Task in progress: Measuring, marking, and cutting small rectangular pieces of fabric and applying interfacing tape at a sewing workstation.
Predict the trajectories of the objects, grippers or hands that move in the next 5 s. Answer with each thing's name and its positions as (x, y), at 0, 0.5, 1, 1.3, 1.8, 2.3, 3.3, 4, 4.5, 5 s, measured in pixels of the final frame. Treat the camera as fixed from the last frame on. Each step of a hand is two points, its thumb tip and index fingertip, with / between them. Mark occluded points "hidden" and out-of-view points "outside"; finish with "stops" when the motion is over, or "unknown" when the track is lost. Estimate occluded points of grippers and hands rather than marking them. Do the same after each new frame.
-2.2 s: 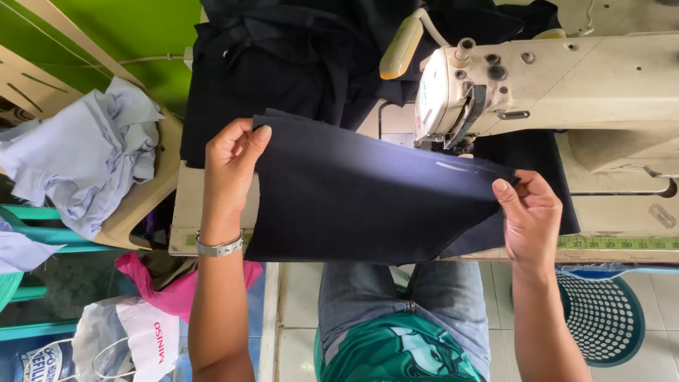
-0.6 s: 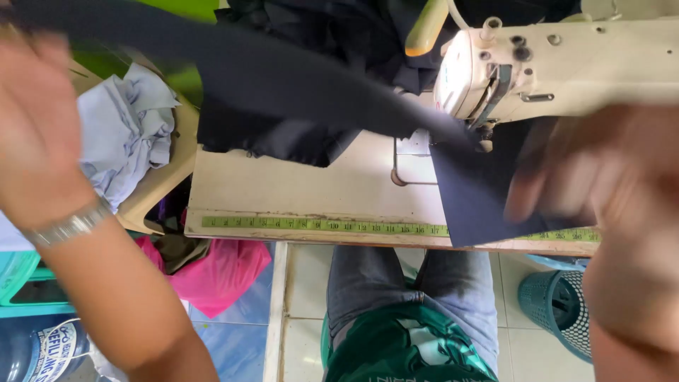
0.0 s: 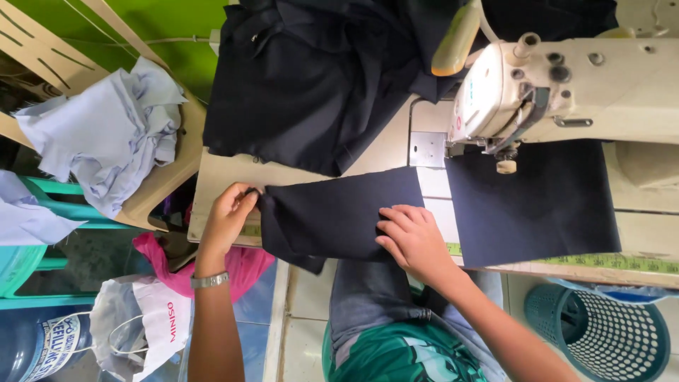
navy fabric panel, folded lengthwise: (339, 218) (351, 209) (351, 209) (351, 209) (344, 214) (331, 195) (321, 192) (321, 191) (334, 200) (345, 183)
crumpled dark navy garment: (313, 85) (313, 85) (333, 46) (345, 23) (335, 35) stops
left hand: (255, 194)/(261, 191) (317, 104)/(291, 56) unknown
right hand: (379, 238)/(377, 221) (370, 210)/(372, 191) (374, 205)/(376, 187) (377, 204)/(379, 186) (371, 211)/(372, 192) (422, 184)/(417, 169) (415, 161)/(417, 167) (411, 168)/(417, 169) (404, 210)/(408, 210) (456, 219)/(467, 239)

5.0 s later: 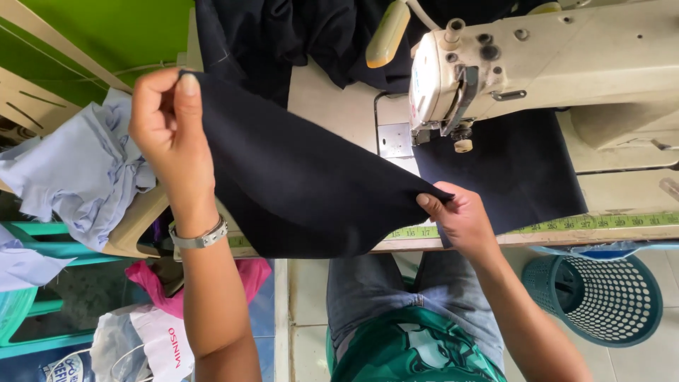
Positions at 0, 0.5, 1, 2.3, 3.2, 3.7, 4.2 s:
navy fabric panel, folded lengthwise: (308, 175) (319, 185) (329, 197) (311, 185) (290, 211) (181, 166) (259, 164)
left hand: (186, 80)/(191, 83) (170, 112)/(173, 119) (165, 152)/(172, 153) (276, 226)/(283, 226) (229, 229)/(271, 172) (124, 195)/(85, 188) (334, 117)/(339, 110)
right hand: (419, 196)/(432, 213) (452, 187)/(448, 190) (491, 157)/(496, 144) (384, 230)/(365, 235) (293, 170)/(293, 164) (178, 111)/(170, 105) (348, 189)/(346, 176)

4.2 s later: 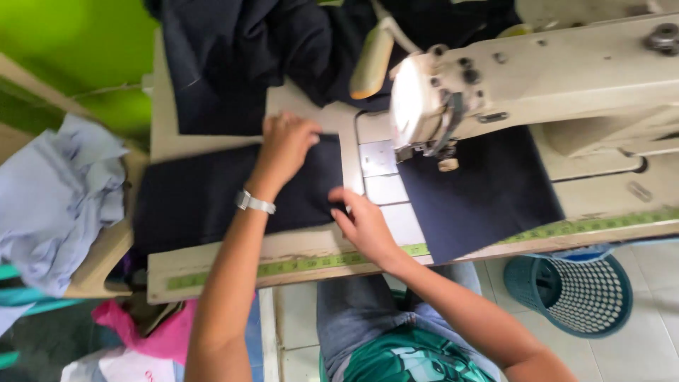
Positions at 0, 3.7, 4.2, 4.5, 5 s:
navy fabric panel, folded lengthwise: (239, 193) hidden (271, 195) stops
white marking pen: hidden outside outside outside (449, 262)
right hand: (335, 213)/(331, 199) outside outside unknown

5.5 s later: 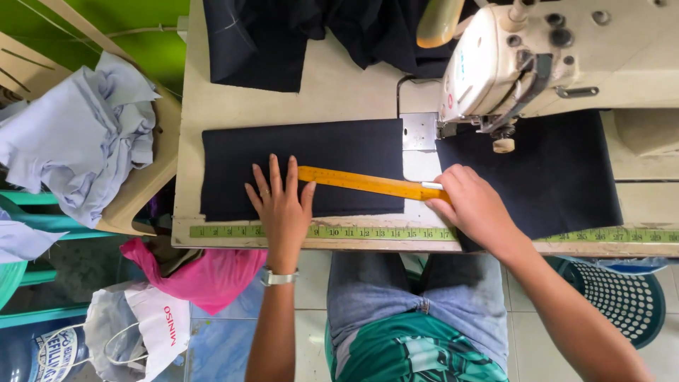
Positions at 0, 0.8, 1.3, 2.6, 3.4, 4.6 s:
navy fabric panel, folded lengthwise: (303, 168) (302, 178) stops
orange ruler: (387, 186) (405, 195) (388, 203) (391, 203) (400, 187) (392, 153)
white marking pen: (435, 186) (455, 202) (431, 209) (271, 179) (431, 192) (386, 159)
left hand: (312, 181)/(292, 159) (330, 204)/(324, 183) (383, 246)/(379, 220) (337, 221)/(334, 204) (327, 187)/(321, 171) (366, 171)/(364, 150)
right hand: (431, 202)/(436, 186) (453, 207)/(452, 187) (432, 208)/(427, 195) (267, 193)/(273, 191) (433, 205)/(437, 186) (367, 155)/(363, 147)

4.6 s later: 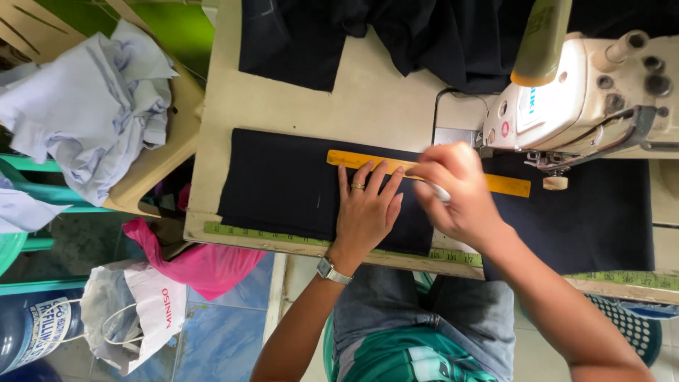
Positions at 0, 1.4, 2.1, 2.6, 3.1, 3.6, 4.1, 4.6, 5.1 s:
navy fabric panel, folded lengthwise: (331, 191) (336, 193) (369, 178) stops
orange ruler: (428, 173) (437, 140) (360, 205) (354, 200) (356, 203) (360, 200) (359, 199) (358, 201) (633, 266)
white marking pen: (435, 190) (478, 193) (374, 254) (355, 264) (410, 177) (371, 147) (371, 188) (393, 291) outside
left hand: (402, 193)/(402, 170) (327, 185)/(329, 157) (346, 173)/(348, 151) (341, 172)/(344, 149) (342, 173)/(345, 150) (363, 199)/(348, 150) (360, 197)/(347, 148) (358, 195)/(350, 148) (450, 220)/(467, 209)
right hand: (416, 183)/(410, 173) (485, 210)/(490, 208) (362, 282)/(378, 239) (355, 279)/(368, 239) (392, 176)/(394, 173) (366, 147)/(362, 132) (366, 192)/(360, 178) (374, 294)/(388, 297) (663, 376)/outside

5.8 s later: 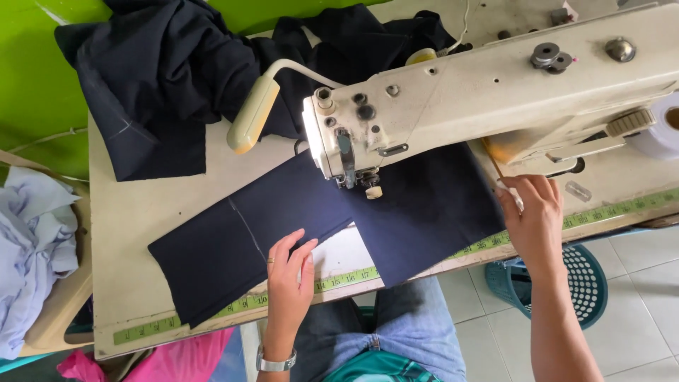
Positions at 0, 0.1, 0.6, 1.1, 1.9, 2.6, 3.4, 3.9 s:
flat navy fabric piece: (426, 212) (426, 212) (426, 212) (423, 216) (411, 221) (418, 212) stops
black-handled scissors: hidden hidden hidden hidden (455, 168) (426, 297) (301, 337) (277, 329)
left hand: (305, 258)/(315, 242) (310, 254)/(320, 241) (301, 266)/(309, 251) (301, 267)/(310, 253) (388, 271)/(392, 250) (220, 252)/(210, 231) (217, 255)/(203, 235) (212, 259)/(199, 240)
right hand: (503, 189)/(503, 181) (500, 181)/(503, 171) (457, 158)/(459, 142) (437, 156)/(456, 164) (449, 156)/(449, 163) (430, 372)/(435, 354) (304, 377)/outside (274, 366)/(288, 371)

